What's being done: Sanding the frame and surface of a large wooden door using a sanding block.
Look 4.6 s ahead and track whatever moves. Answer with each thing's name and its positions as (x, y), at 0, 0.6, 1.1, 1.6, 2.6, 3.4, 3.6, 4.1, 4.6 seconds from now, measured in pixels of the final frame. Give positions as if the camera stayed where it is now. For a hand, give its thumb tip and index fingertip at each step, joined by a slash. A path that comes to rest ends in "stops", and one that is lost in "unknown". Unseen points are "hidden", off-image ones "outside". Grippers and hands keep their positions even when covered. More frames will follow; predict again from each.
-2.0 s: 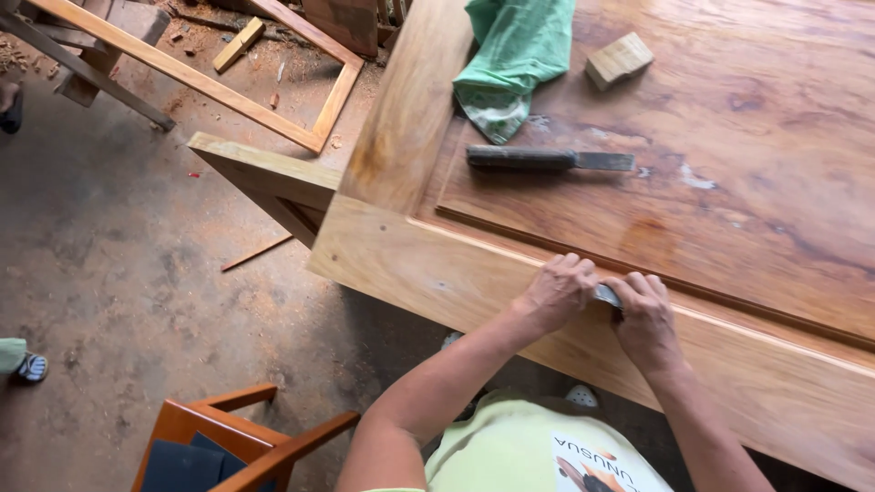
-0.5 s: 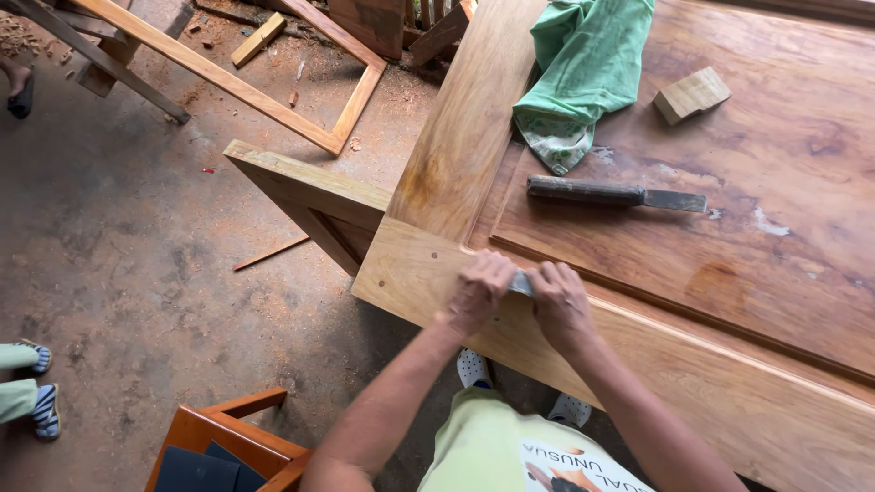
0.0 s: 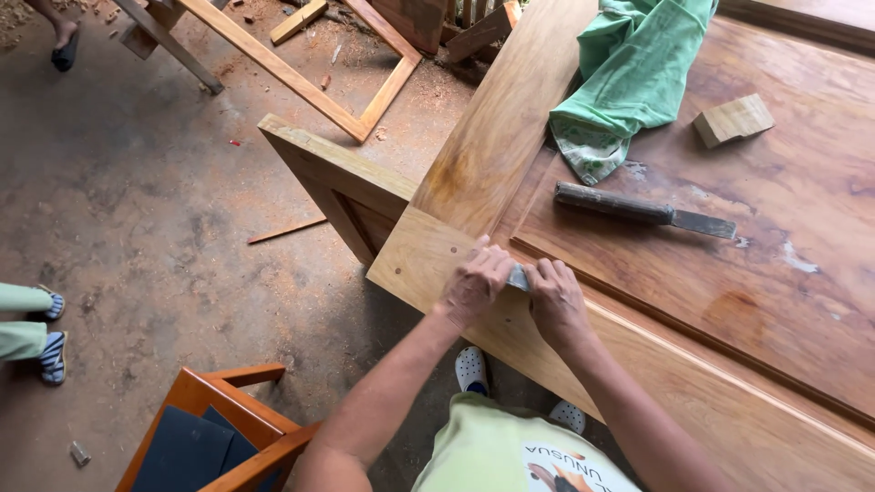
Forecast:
folded gray sandpaper: (518, 277) (514, 264) (574, 285) (533, 258) (524, 258) (517, 256) (517, 256) (533, 265) (540, 256)
left hand: (501, 269)/(508, 265) (497, 254)/(499, 253) (559, 274)/(552, 277) (515, 249)/(515, 251) (510, 247)/(509, 251) (506, 247)/(504, 253) (507, 250)/(505, 254) (522, 255)/(516, 260) (534, 251)/(528, 254)
right hand: (534, 290)/(527, 274) (529, 278)/(521, 260) (592, 300)/(576, 273) (544, 266)/(535, 255) (539, 273)/(525, 254) (529, 266)/(520, 252) (527, 267)/(521, 255) (541, 276)/(533, 261) (552, 272)/(545, 258)

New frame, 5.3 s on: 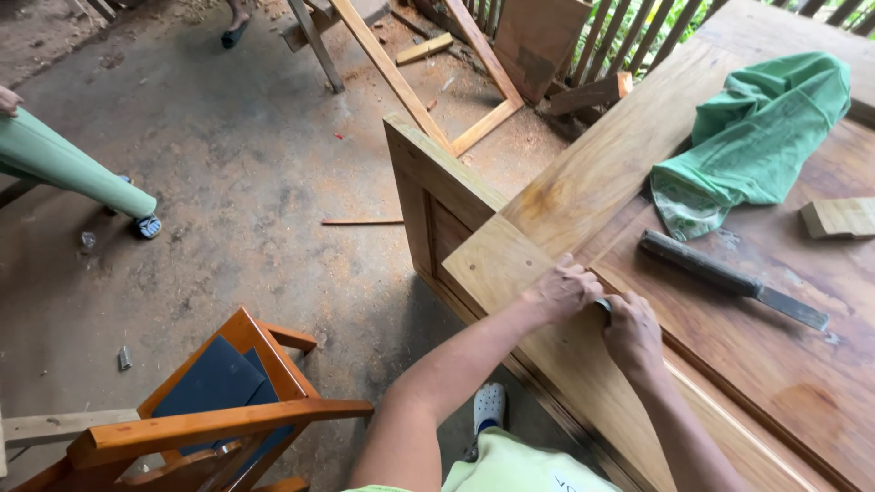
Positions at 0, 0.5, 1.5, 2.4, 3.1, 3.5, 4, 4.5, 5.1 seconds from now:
folded gray sandpaper: (603, 305) (639, 342) (691, 390) (611, 330) (640, 372) outside (714, 446) (566, 299) outside
left hand: (591, 288)/(590, 293) (629, 328)/(620, 326) (681, 376)/(668, 377) (606, 321)/(605, 322) (630, 361)/(650, 355) outside (698, 431)/(722, 423) (550, 287)/(576, 287) (776, 470)/(757, 472)
right hand: (611, 314)/(605, 303) (646, 355)/(637, 335) (700, 413)/(691, 385) (616, 341)/(618, 331) (652, 382)/(652, 365) outside (716, 470)/(720, 428) (578, 310)/(580, 301) outside/(793, 481)

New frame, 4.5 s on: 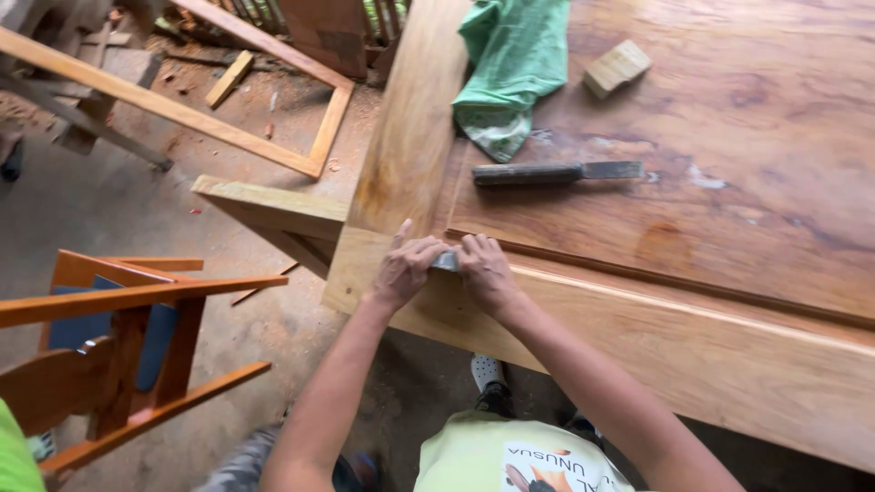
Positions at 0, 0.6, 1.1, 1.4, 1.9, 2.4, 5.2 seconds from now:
folded gray sandpaper: (446, 260) (683, 316) (636, 271) (611, 291) (596, 283) (825, 349) outside
left hand: (424, 258)/(446, 245) (661, 299)/(650, 309) (618, 275)/(627, 259) (596, 305)/(603, 274) (606, 279)/(605, 283) (822, 348)/(821, 353) outside
right hand: (462, 261)/(459, 253) (699, 317)/(678, 299) (688, 345)/(712, 312) (698, 340)/(720, 306) outside outside outside

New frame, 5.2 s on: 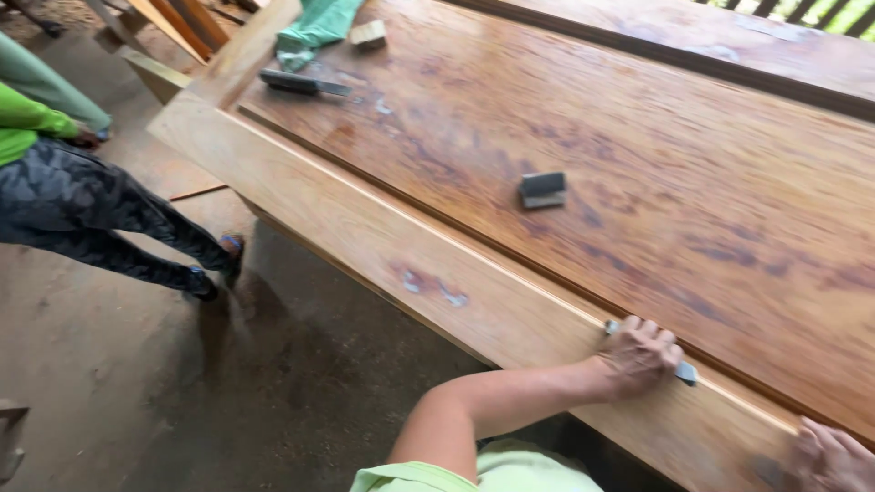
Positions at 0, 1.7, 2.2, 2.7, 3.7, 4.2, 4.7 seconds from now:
folded gray sandpaper: (652, 353) (608, 333) (737, 425) (616, 342) (752, 416) (757, 415) (726, 405)
left hand: (669, 353)/(658, 356) (627, 339)/(628, 337) (753, 428)/(752, 420) (619, 349)/(625, 344) (778, 433)/(755, 424) (762, 419)/(754, 417) (742, 418)/(723, 408)

